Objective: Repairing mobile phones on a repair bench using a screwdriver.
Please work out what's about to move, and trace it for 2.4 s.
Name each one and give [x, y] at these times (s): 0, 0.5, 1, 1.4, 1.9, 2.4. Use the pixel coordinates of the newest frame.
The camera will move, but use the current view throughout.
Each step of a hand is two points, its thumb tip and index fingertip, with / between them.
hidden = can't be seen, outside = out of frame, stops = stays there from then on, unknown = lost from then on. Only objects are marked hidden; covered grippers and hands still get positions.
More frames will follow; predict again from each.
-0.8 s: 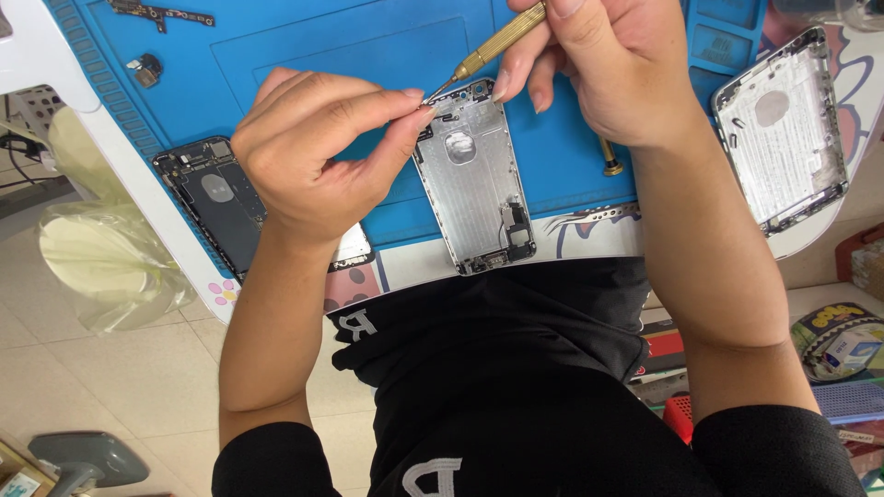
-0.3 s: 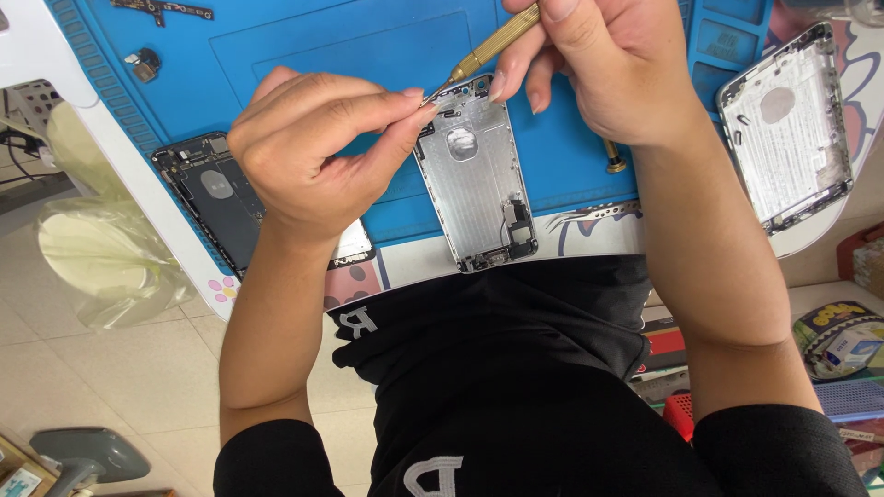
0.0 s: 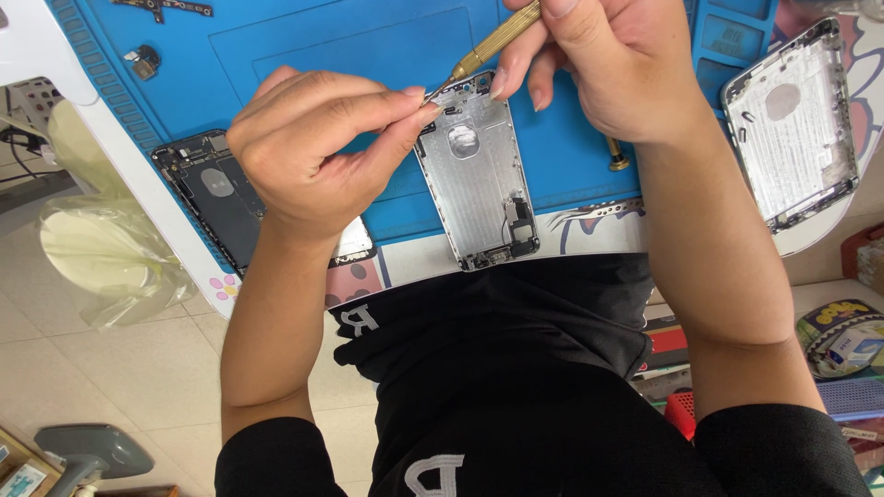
gold precision screwdriver with blue band: [514, 26] [508, 32] [487, 77] [474, 100] [479, 96] [482, 95]
left hand: [434, 99]/[410, 95] [356, 100]/[386, 64] [333, 104]/[377, 76] [345, 115]/[375, 97] [354, 111]/[371, 89] [357, 104]/[370, 89]
right hand: outside/[522, 19] [554, 38]/[531, 66] [465, 85]/[478, 63] [451, 121]/[472, 85] [455, 126]/[488, 73] [458, 124]/[490, 70]

